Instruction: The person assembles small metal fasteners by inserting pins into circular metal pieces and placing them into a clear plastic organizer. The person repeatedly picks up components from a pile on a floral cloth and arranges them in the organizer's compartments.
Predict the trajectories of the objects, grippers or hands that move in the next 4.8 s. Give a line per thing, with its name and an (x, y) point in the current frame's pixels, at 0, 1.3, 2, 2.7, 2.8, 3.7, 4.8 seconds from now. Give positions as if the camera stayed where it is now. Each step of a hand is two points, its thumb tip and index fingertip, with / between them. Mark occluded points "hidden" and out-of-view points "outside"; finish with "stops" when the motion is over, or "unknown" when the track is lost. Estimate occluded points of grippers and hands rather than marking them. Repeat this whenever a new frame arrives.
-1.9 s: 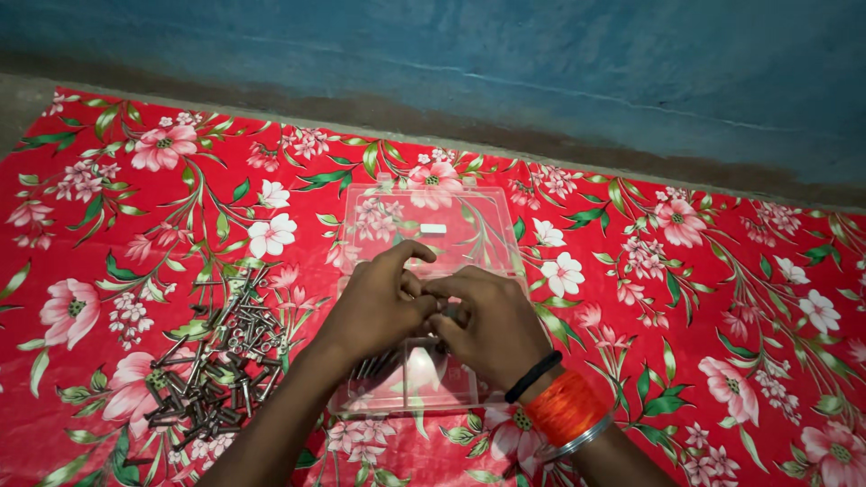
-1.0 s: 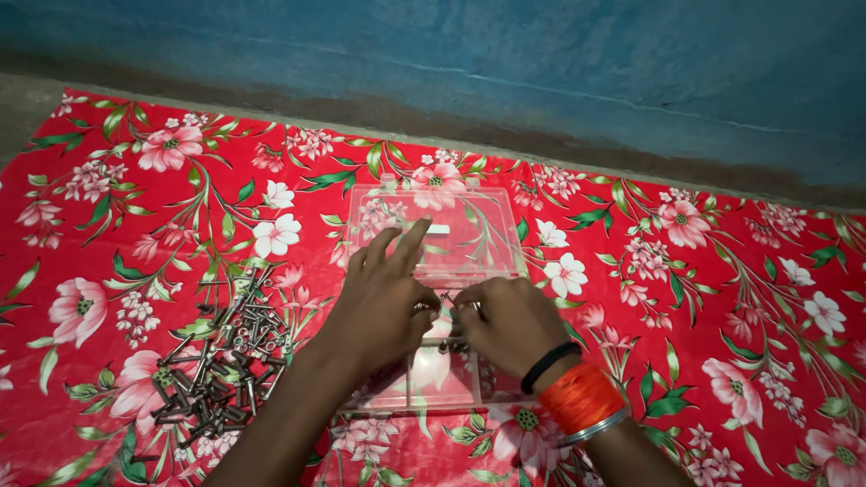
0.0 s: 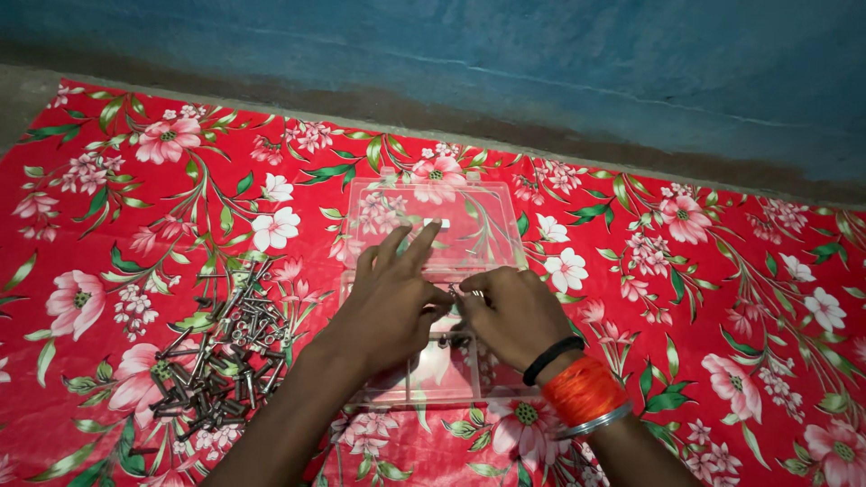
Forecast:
long silver bolt: (457, 298) (481, 299) (475, 297) (475, 297) (475, 297) hidden hidden
left hand: (429, 316)/(454, 305) (428, 311)/(441, 313) (434, 312)/(453, 294) (435, 318)/(457, 304) (436, 317)/(457, 304) (322, 284)/(294, 274) (286, 315)/(229, 268)
right hand: (472, 299)/(468, 289) (488, 275)/(479, 270) (489, 311)/(489, 302) (488, 335)/(487, 335) (486, 334)/(486, 335) (486, 334)/(484, 335) (477, 323)/(490, 321)

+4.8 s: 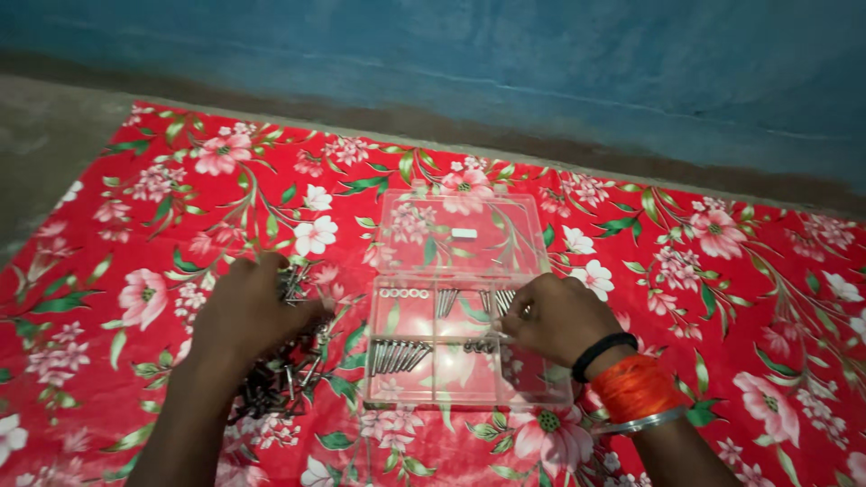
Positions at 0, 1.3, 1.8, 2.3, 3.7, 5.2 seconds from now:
pile of metal bolts and nuts: (281, 354) (287, 321) (296, 322) (292, 317) (304, 311) (318, 302)
left hand: (328, 312)/(279, 267) (260, 407)/(216, 367) (273, 366)/(260, 364) (221, 444)/(194, 399) (314, 347)/(266, 306) (336, 325)/(348, 311)
right hand: (506, 327)/(519, 326) (489, 322)/(505, 320) (487, 330)/(503, 332) (490, 326)/(500, 326) (488, 332)/(500, 332) (424, 382)/(444, 370)

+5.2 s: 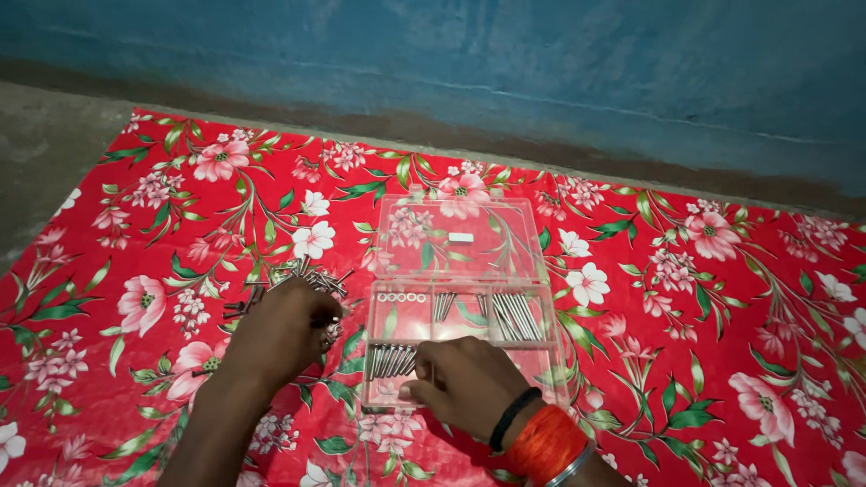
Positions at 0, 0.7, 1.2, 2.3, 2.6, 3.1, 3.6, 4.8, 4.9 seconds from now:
thin silver screw: hidden hidden (324, 305) (431, 288) (429, 291) (436, 292) (436, 298) (430, 304) (431, 305)
left hand: (320, 331)/(332, 316) (317, 329)/(323, 315) (321, 307)/(318, 301) (428, 296)/(429, 284) (430, 299)/(429, 288) (434, 298)/(433, 274) (438, 306)/(440, 265) (441, 309)/(438, 278) (442, 309)/(438, 278)
right hand: (408, 390)/(430, 377) (410, 390)/(434, 382) (447, 327)/(455, 325) (458, 297)/(445, 283) (454, 295)/(445, 287) (449, 307)/(438, 263) (451, 303)/(435, 285) (448, 309)/(445, 290) (451, 312)/(443, 290)

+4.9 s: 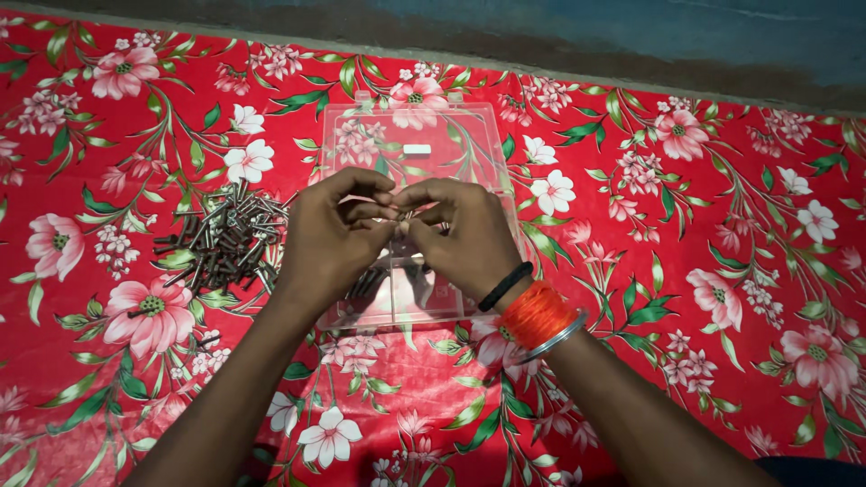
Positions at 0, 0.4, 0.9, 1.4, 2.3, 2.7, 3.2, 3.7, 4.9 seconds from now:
thin silver screw: (386, 221) (392, 199) (391, 202) hidden hidden hidden hidden hidden hidden
small metal nut: (405, 218) (401, 194) (400, 205) (410, 207) (407, 267) (398, 265) (401, 267) (411, 269) hidden
left hand: (398, 225)/(392, 191) (389, 205)/(400, 196) (386, 200)/(387, 186) (388, 211)/(382, 198) (384, 226)/(384, 216) (387, 229)/(388, 216) (388, 231)/(389, 217) (386, 230)/(389, 219) (254, 224)/(242, 225)
right hand: (408, 227)/(398, 204) (413, 197)/(402, 174) (403, 208)/(409, 195) (419, 208)/(412, 196) (418, 273)/(417, 265) (403, 279)/(413, 256) (404, 284)/(418, 259) (421, 276)/(417, 257) (404, 282)/(409, 262)

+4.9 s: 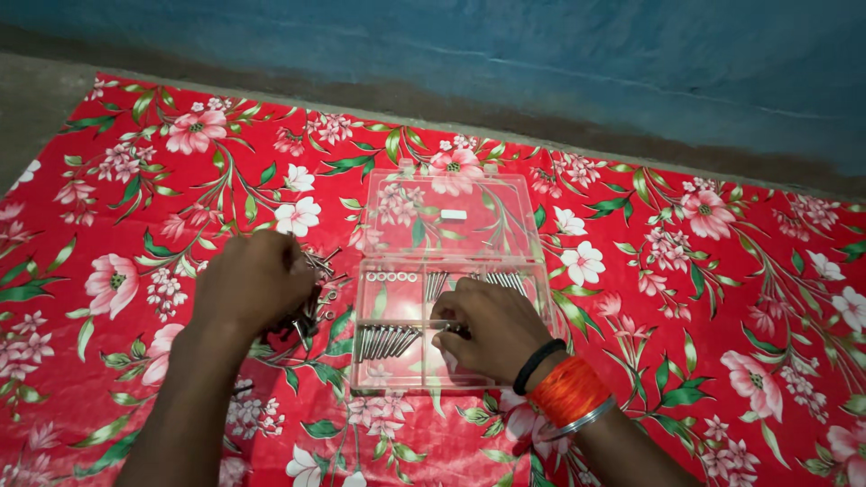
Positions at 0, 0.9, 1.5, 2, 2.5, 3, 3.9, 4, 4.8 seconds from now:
small metal nut: hidden hidden (426, 279) (434, 276) (437, 270) (438, 278) (443, 293) (437, 305) (445, 323)
left hand: (305, 278)/(294, 277) (316, 325)/(286, 306) (423, 294)/(408, 280) (421, 281)/(420, 269) (430, 273)/(432, 264) (424, 266)/(422, 258) (421, 277)/(409, 265) (421, 281)/(408, 271) (427, 284)/(413, 280)
right hand: (439, 343)/(445, 322) (439, 340)/(445, 318) (443, 287)/(443, 264) (452, 283)/(439, 267) (439, 285)/(443, 259) (447, 281)/(443, 264) (460, 295)/(450, 283) (455, 306)/(447, 296) (459, 325)/(449, 310)

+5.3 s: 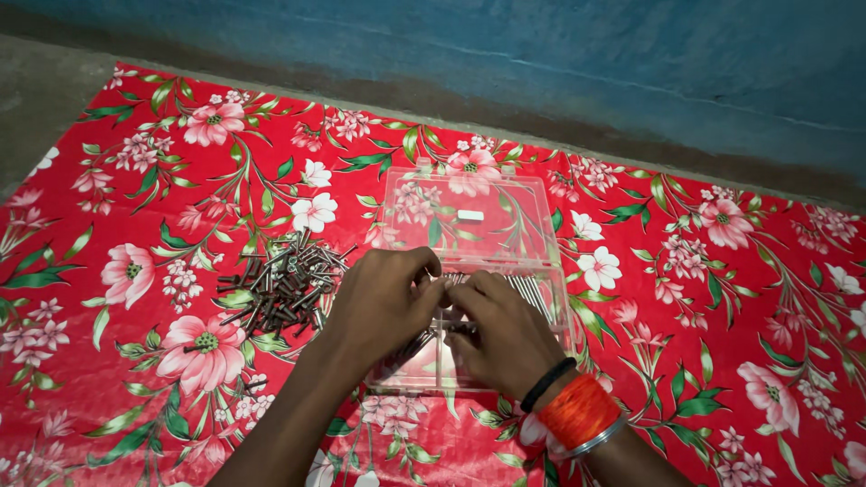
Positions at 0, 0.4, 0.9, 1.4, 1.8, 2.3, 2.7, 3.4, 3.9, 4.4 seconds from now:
short silver screw with nut: hidden hidden hidden hidden hidden (363, 263) (452, 286) (456, 275) stops
left hand: (437, 283)/(431, 277) (427, 266)/(415, 265) (333, 286)/(314, 283) (327, 324)/(296, 300) (319, 330)/(306, 296) (356, 261)/(341, 266) (452, 289)/(441, 285) (452, 287)/(451, 275) (445, 286)/(448, 267) (448, 265)/(445, 280)
right hand: (453, 339)/(449, 298) (454, 346)/(450, 304) (459, 343)/(447, 303) (460, 314)/(452, 314) (449, 321)/(454, 322) (448, 317)/(450, 303) (463, 295)/(456, 278) (464, 284)/(463, 262) (468, 283)/(465, 277) (464, 287)/(465, 273)

